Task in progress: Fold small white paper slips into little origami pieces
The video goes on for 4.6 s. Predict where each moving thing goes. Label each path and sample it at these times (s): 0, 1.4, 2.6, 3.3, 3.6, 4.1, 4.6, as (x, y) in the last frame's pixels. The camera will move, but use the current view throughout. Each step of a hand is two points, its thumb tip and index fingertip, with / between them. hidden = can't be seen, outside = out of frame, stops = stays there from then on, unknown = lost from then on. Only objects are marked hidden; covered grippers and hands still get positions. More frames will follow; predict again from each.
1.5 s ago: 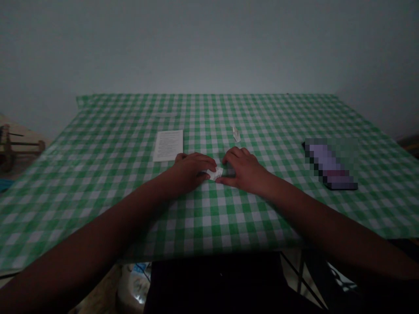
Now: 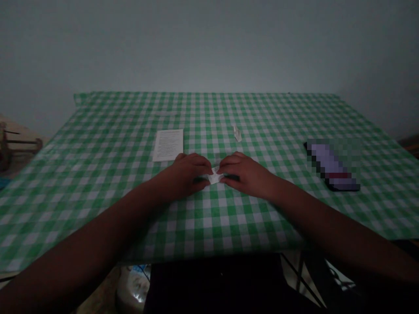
left hand: (207, 183)/(213, 177) (210, 173)/(212, 171) (211, 171)/(212, 171) (208, 172)/(212, 171) stops
right hand: (222, 182)/(216, 176) (224, 171)/(224, 174) (218, 168)/(217, 166) (221, 177)/(215, 168) (220, 185)/(216, 168) (216, 196)/(217, 168) (217, 195)/(217, 168)

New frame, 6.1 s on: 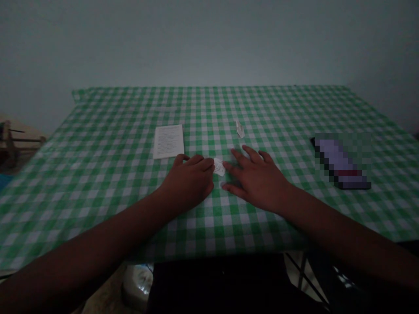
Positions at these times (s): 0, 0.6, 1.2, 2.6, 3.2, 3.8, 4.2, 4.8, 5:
small folded white paper slip: (219, 167) (219, 166) (218, 165) (220, 169) (216, 163) (215, 174) (217, 176) (217, 179) (220, 179)
left hand: (210, 179)/(214, 173) (209, 176)/(218, 169) (204, 182)/(218, 172) (217, 174)/(220, 168) (216, 168)/(218, 161) (221, 182)/(208, 175) (205, 178)/(217, 179) (211, 183)/(217, 182) (215, 183)/(217, 180)
right hand: (226, 185)/(226, 163) (228, 176)/(219, 168) (228, 175)/(221, 166) (225, 177)/(225, 170) (223, 172)/(221, 163) (221, 178)/(218, 178) (223, 180)/(221, 181) (222, 187)/(224, 186) (223, 182)/(225, 182)

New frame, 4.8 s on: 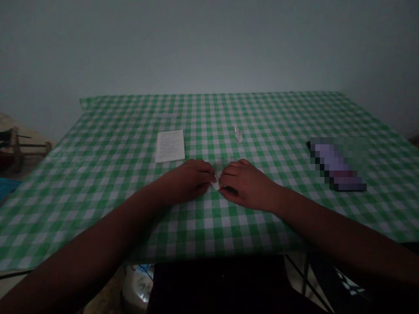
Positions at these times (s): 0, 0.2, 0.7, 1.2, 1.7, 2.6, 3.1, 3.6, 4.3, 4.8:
small folded white paper slip: (217, 182) (219, 183) (219, 176) (220, 175) stops
left hand: (211, 186)/(216, 186) (215, 186)/(216, 183) (214, 182)/(213, 184) (214, 178)/(211, 178) (214, 174)/(211, 172) (213, 176)/(217, 170) (208, 177)/(218, 169) (209, 175)/(217, 168) (216, 175)/(216, 170) (216, 175)/(217, 170)
right hand: (221, 190)/(223, 189) (222, 185)/(225, 186) (224, 182)/(225, 183) (224, 176)/(228, 181) (221, 174)/(228, 178) (228, 176)/(221, 173) (225, 182)/(220, 172) (224, 186)/(219, 170) stops

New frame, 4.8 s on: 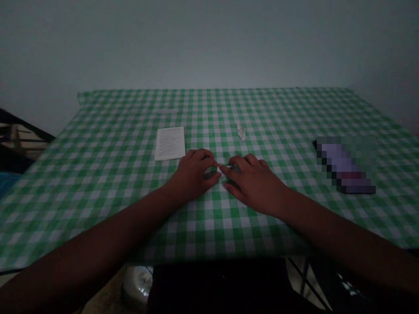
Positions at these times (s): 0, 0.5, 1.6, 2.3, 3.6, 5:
right hand: (226, 185)/(219, 167) (230, 183)/(222, 173) (234, 182)/(221, 171) (229, 181)/(216, 166) (225, 183)/(219, 168) (230, 174)/(224, 166)

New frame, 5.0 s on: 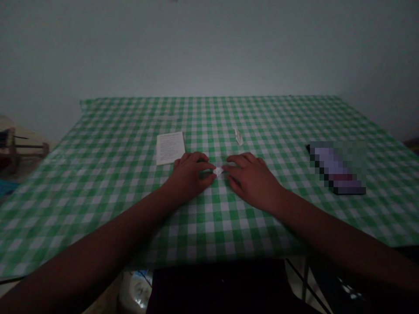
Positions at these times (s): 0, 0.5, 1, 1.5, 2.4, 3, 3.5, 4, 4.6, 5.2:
left hand: (213, 176)/(215, 169) (211, 179)/(215, 170) (216, 179)/(216, 172) (215, 178)/(219, 170) (223, 176)/(223, 168) (220, 177)/(223, 165) (219, 176)/(224, 164) (218, 173)/(222, 163) (220, 172)/(218, 166) (220, 170)/(215, 164)

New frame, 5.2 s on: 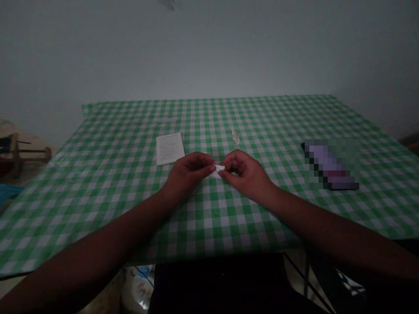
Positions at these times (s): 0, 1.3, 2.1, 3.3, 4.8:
small folded white paper slip: (219, 170) (217, 175) (217, 173) (218, 177) (218, 179)
left hand: (217, 168)/(213, 162) (213, 177)/(214, 178) (215, 177)/(213, 177) (215, 182)/(218, 182) (217, 183)/(220, 186)
right hand: (218, 174)/(224, 167) (220, 175)/(219, 177) (219, 176)/(219, 174) (219, 179)/(220, 174) (221, 176)/(224, 176)

